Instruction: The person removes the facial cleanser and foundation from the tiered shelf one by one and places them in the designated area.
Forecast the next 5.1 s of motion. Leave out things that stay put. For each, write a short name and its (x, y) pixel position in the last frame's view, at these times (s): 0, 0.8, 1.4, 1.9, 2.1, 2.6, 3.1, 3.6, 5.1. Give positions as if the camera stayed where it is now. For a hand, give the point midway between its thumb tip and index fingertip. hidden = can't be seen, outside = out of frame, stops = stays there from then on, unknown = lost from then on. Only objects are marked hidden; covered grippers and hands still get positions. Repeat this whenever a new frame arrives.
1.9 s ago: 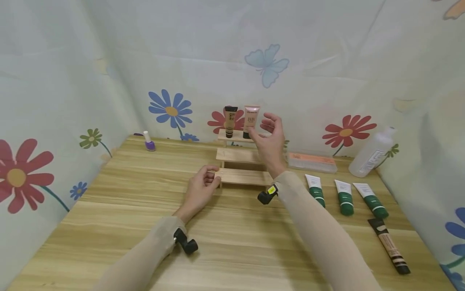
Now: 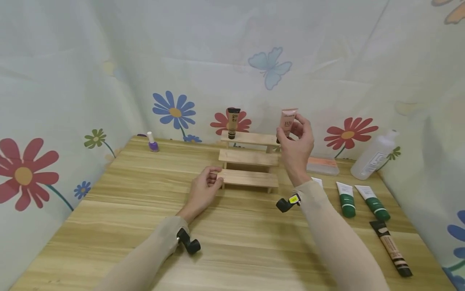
pink BB cream tube: (286, 124) (336, 149) (365, 179) (375, 211) (373, 223) (364, 236) (362, 240) stops
right hand: (280, 121) (328, 144) (356, 171) (366, 202) (364, 214) (353, 228) (350, 231) (352, 231) (292, 142)

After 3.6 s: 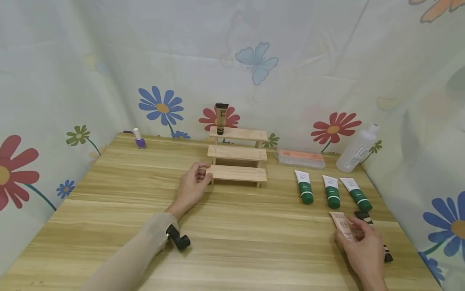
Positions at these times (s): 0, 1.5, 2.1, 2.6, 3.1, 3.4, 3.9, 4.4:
tan foundation tube with black ends: (221, 118) (221, 118) (221, 118) (221, 118) (221, 119) (221, 119) (233, 117) (251, 116)
right hand: (336, 222) (279, 137) (238, 119) (223, 116) (217, 116) (217, 117) (227, 115) (245, 114)

